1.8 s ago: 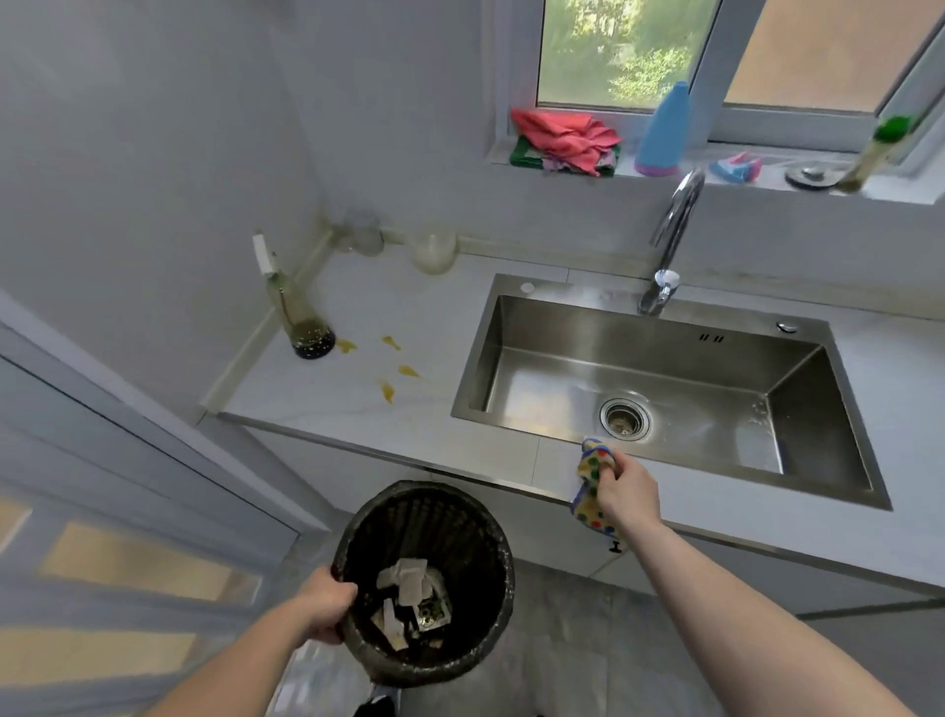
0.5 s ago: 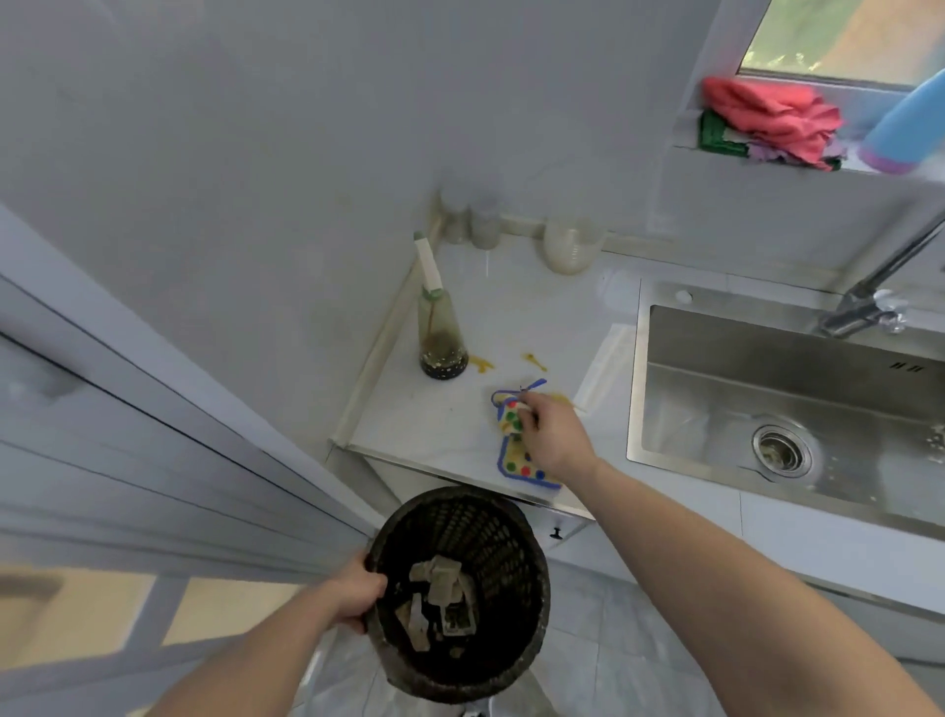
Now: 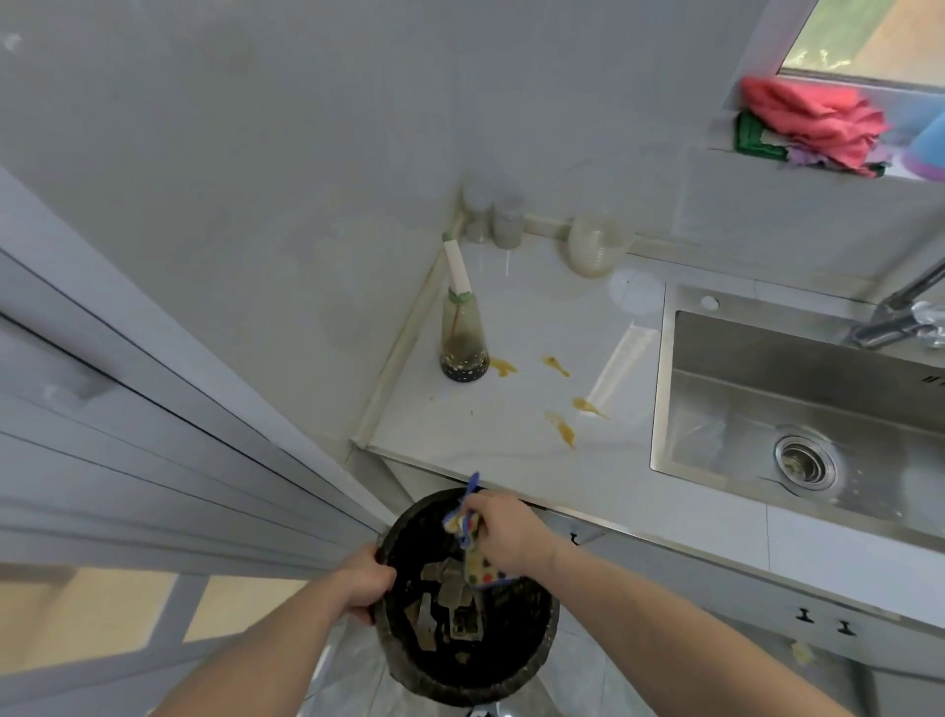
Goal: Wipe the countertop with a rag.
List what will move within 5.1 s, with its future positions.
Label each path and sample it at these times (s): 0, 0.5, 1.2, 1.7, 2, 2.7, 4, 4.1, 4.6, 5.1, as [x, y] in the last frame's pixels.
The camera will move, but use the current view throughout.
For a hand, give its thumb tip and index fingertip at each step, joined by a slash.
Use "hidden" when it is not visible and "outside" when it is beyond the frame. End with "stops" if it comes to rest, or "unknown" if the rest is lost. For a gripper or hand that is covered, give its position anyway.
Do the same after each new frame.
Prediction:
black mesh trash bin: [465, 603] [437, 580] [425, 580] [431, 572] [427, 579] [587, 663] outside outside outside outside
yellow polka-dot rag: [472, 547] [499, 414] [436, 511] [435, 405] [421, 504] [685, 651] outside outside outside outside
left hand: [392, 580]/[392, 563] [365, 570]/[364, 558] [346, 568]/[353, 556] [352, 566]/[356, 554] [351, 577]/[354, 563] [501, 634]/[504, 611] outside outside outside [827, 682]/[841, 654]
right hand: [481, 532]/[467, 520] [516, 392]/[500, 377] [451, 498]/[422, 485] [439, 421]/[436, 388] [441, 519]/[424, 509] [699, 652]/[681, 613] outside outside outside outside

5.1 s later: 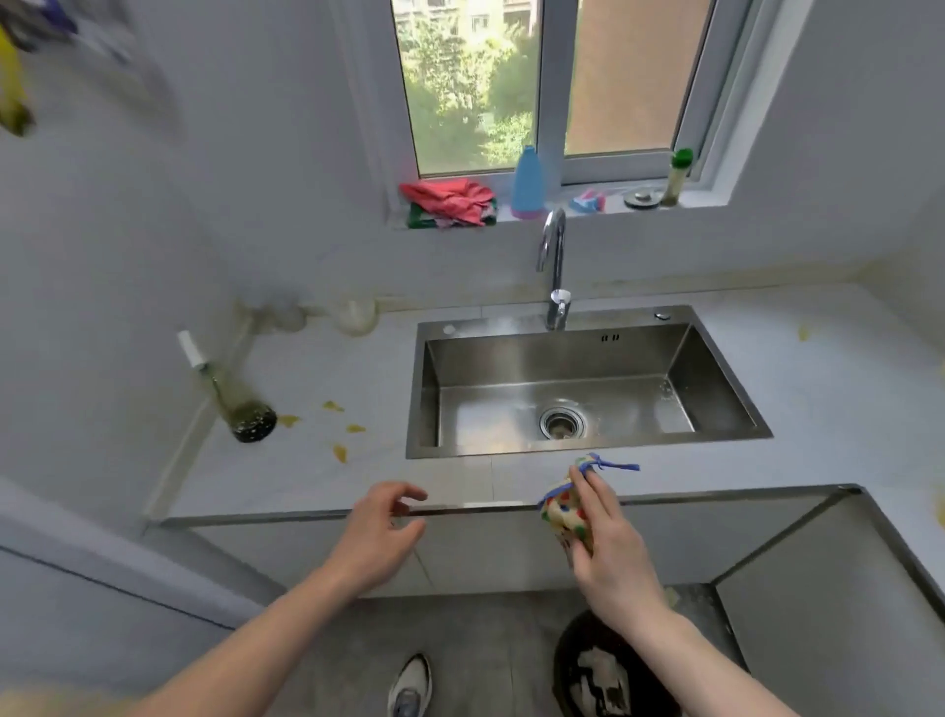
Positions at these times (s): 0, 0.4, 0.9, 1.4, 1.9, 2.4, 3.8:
yellow polka-dot rag: [565, 517] [464, 455] [379, 439] [347, 426] [347, 435] [318, 407] [325, 342]
green spray bottle with white nozzle: [232, 399] [232, 399] [211, 391] [201, 343] [218, 318] [212, 304] [212, 304]
left hand: [422, 520]/[428, 499] [232, 410]/[194, 393] [160, 323]/[152, 330] [164, 285]/[162, 290] [199, 279]/[192, 275] [241, 287]/[244, 268] [305, 306]/[311, 307]
right hand: [571, 542]/[570, 468] [469, 468]/[470, 406] [385, 446]/[387, 393] [358, 432]/[352, 385] [363, 409]/[348, 389] [332, 359]/[327, 363] [373, 301]/[367, 304]

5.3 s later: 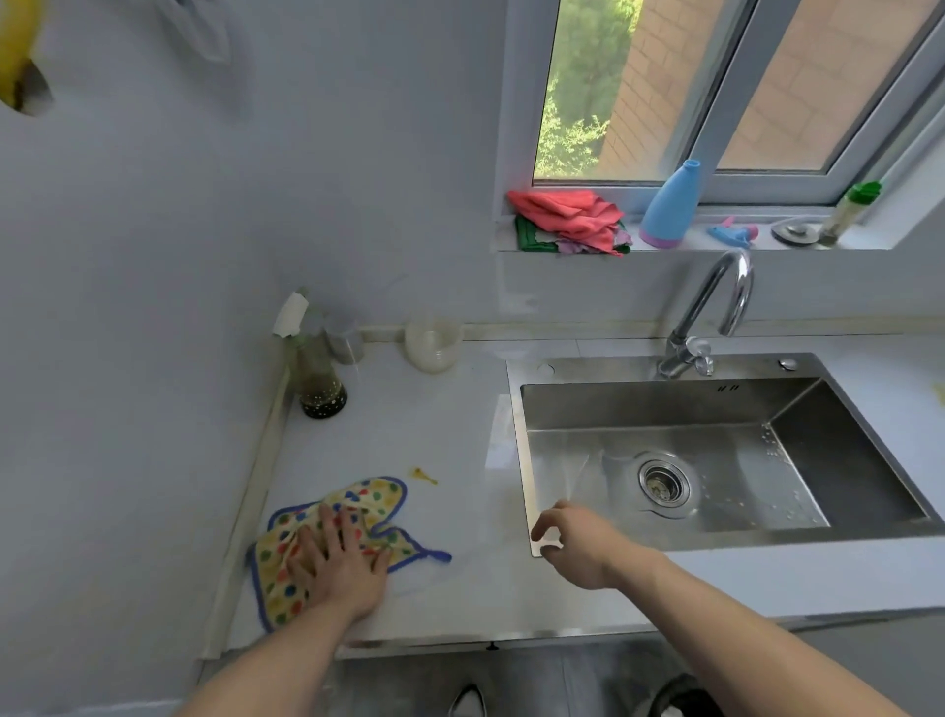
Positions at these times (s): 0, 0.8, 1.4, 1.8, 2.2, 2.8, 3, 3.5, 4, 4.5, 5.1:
yellow polka-dot rag: [328, 540] [464, 493] [349, 471] [471, 496] [406, 526] [428, 493] [460, 485] [509, 549] [570, 575] [804, 580] [866, 572]
left hand: [388, 541]/[343, 509] [498, 546]/[501, 502] [409, 489]/[398, 460] [510, 560]/[512, 514] [428, 576]/[427, 532] [473, 517]/[472, 482] [519, 509]/[516, 474] [556, 594]/[546, 550] [622, 628]/[595, 575] [835, 623]/[805, 588] [757, 572]/[764, 542]
right hand: [543, 543]/[532, 534] [598, 570]/[587, 565] [575, 586]/[561, 581] [598, 619]/[586, 612] [586, 653]/[574, 647] [616, 675]/[606, 668] [644, 713]/[630, 704] outside outside outside [856, 602]/[854, 539]

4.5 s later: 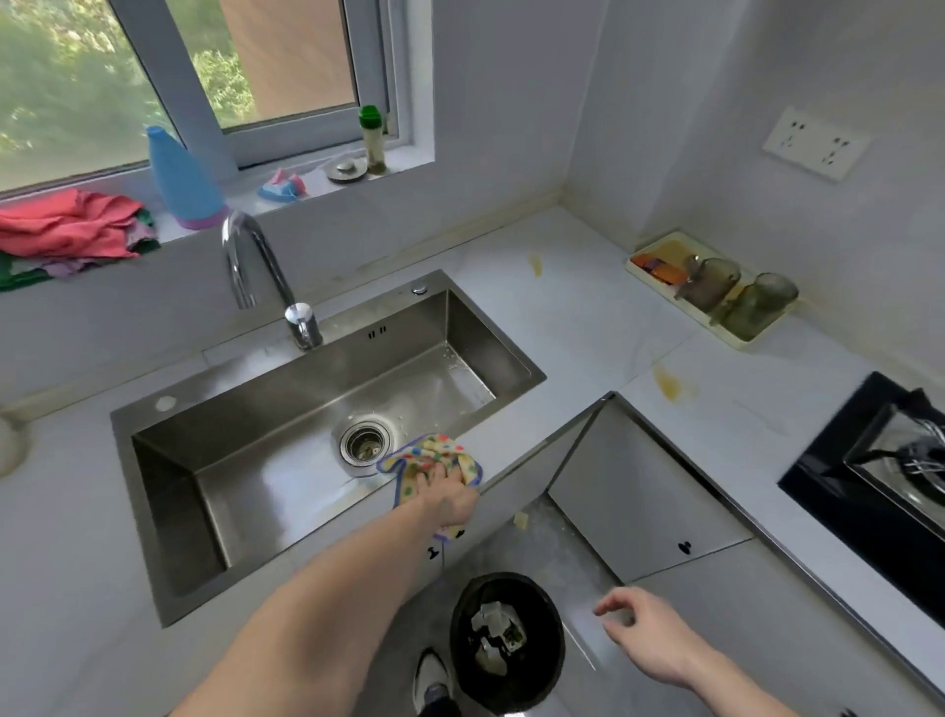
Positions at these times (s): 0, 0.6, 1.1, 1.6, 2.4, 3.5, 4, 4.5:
yellow polka-dot rag: [434, 469] [458, 440] [530, 397] [585, 354] [581, 257] [593, 253] [515, 254] [547, 271]
left hand: [454, 492]/[445, 472] [378, 491]/[395, 456] [436, 472]/[430, 434] [511, 404]/[503, 366] [519, 341]/[500, 300] [505, 333]/[491, 298] [512, 334]/[499, 295] [500, 343]/[484, 300]
right hand: [607, 620]/[594, 617] [454, 469]/[446, 418] [526, 427]/[519, 384] [578, 375]/[572, 346] [563, 264]/[565, 246] [581, 260]/[583, 246] [502, 273]/[487, 256] [536, 292]/[521, 274]

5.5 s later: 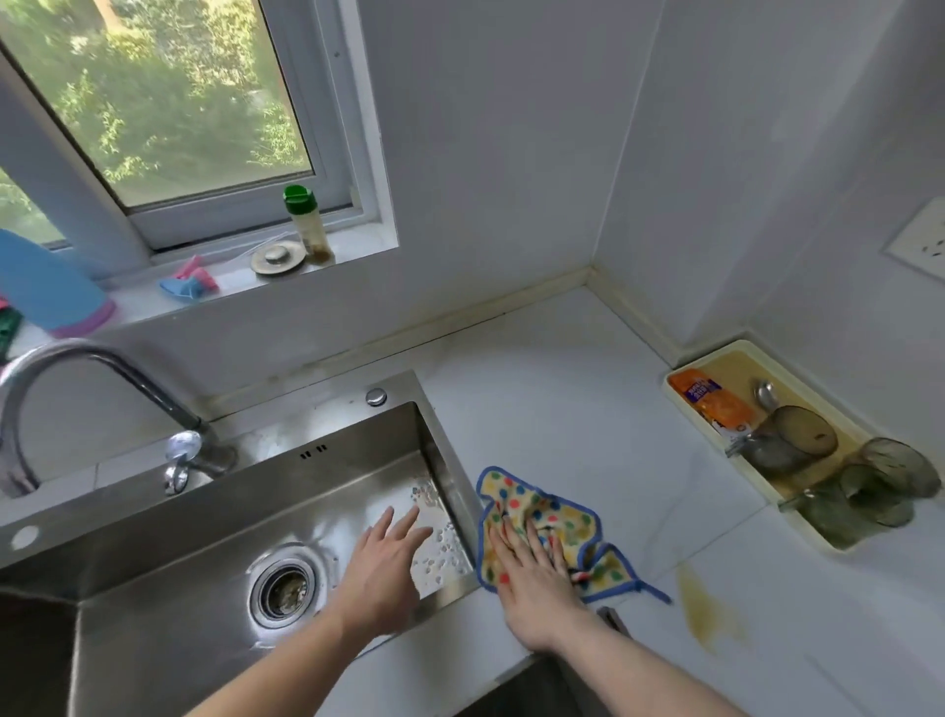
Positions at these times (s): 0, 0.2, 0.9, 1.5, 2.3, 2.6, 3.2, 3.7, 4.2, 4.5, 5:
yellow polka-dot rag: [543, 532] [536, 557] [458, 645] [710, 581] [904, 705] [888, 704] [889, 595] [775, 567] [723, 549] [608, 516] [518, 548]
left hand: [405, 581]/[430, 520] [338, 633]/[379, 567] outside/[318, 658] [418, 674]/[459, 598] [452, 698]/[487, 617] [466, 684]/[483, 610] [469, 694]/[482, 612] [469, 688]/[488, 604] [449, 715]/[463, 633] [412, 709]/[442, 627] outside
right hand: [503, 575]/[495, 522] [496, 586]/[490, 536] [473, 703]/[441, 608] [778, 601]/[736, 558] outside/[886, 682] outside/[914, 686] outside/[908, 558] [782, 620]/[765, 562] [737, 603]/[702, 550] [625, 561]/[584, 521] [527, 597]/[488, 555]

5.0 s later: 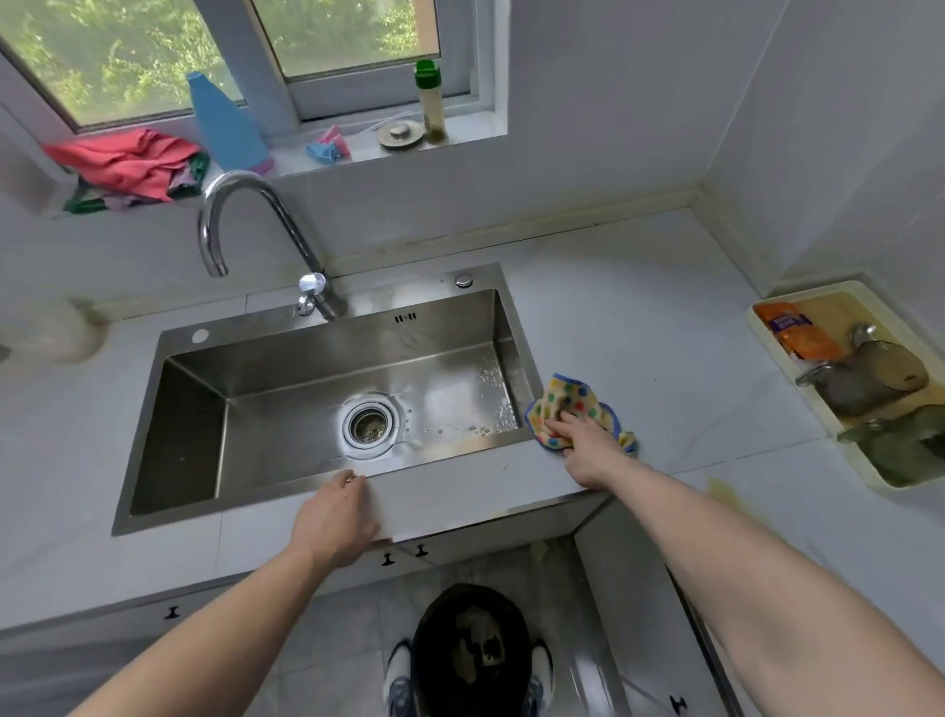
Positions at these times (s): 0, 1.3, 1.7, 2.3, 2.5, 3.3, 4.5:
yellow polka-dot rag: [573, 412] [490, 474] [462, 547] [687, 574] [799, 627] [847, 544] [566, 490]
left hand: [376, 522]/[362, 485] [341, 560]/[348, 496] [315, 556]/[325, 497] [447, 506]/[474, 479] [485, 509]/[520, 474] [509, 504]/[542, 464] [500, 497]/[540, 462]
right hand: [574, 449]/[546, 415] [525, 515]/[476, 498] [497, 585]/[466, 561] [755, 626]/[713, 559] [853, 673]/[827, 606] [802, 590]/[815, 510] [589, 517]/[559, 486]

